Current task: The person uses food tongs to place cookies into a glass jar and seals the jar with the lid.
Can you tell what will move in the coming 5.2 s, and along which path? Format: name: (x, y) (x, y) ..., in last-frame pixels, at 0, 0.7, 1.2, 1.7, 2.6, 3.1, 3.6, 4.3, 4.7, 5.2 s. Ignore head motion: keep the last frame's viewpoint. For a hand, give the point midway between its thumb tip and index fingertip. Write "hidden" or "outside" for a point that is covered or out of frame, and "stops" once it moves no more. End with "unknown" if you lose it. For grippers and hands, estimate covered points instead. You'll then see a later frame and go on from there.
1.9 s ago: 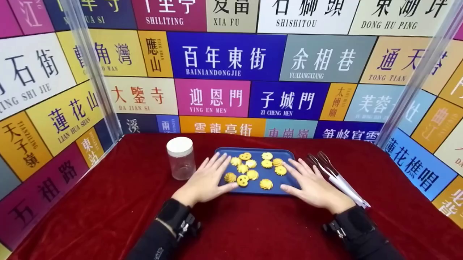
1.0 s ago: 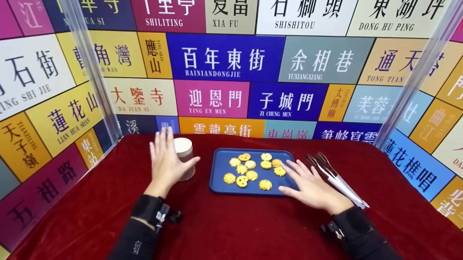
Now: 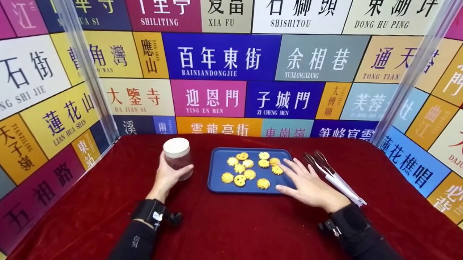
clear glass jar: (179, 165) (183, 155) (234, 180) (254, 206) stops
white round jar lid: (176, 147) (178, 137) (232, 156) (255, 183) (254, 187) stops
left hand: (184, 154) (190, 145) (242, 166) (262, 189) (259, 195) (261, 197) (260, 194) (261, 196) stops

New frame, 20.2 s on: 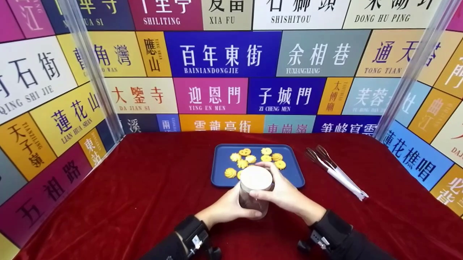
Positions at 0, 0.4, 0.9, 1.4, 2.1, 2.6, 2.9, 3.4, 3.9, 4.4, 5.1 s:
white round jar lid: (256, 178) (256, 178) (256, 178) (256, 178) (256, 178) (256, 178) (256, 177) (264, 168) (282, 155) (288, 162) (287, 182)
right hand: (258, 174) (259, 176) (258, 175) (259, 174) (257, 175) (256, 176) (256, 175) (266, 164) (283, 151) (284, 156) (285, 183)

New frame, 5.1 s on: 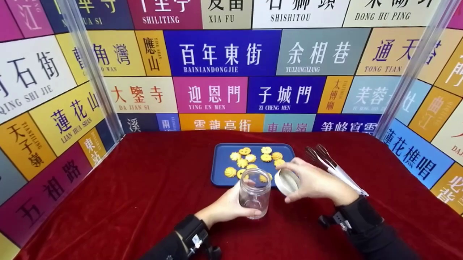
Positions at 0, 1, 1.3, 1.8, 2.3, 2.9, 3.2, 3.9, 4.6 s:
white round jar lid: (287, 181) (287, 204) (287, 205) (291, 206) stops
right hand: (285, 182) (290, 208) (290, 208) (298, 176) (329, 159) (339, 167) (342, 173) (342, 175) (341, 168)

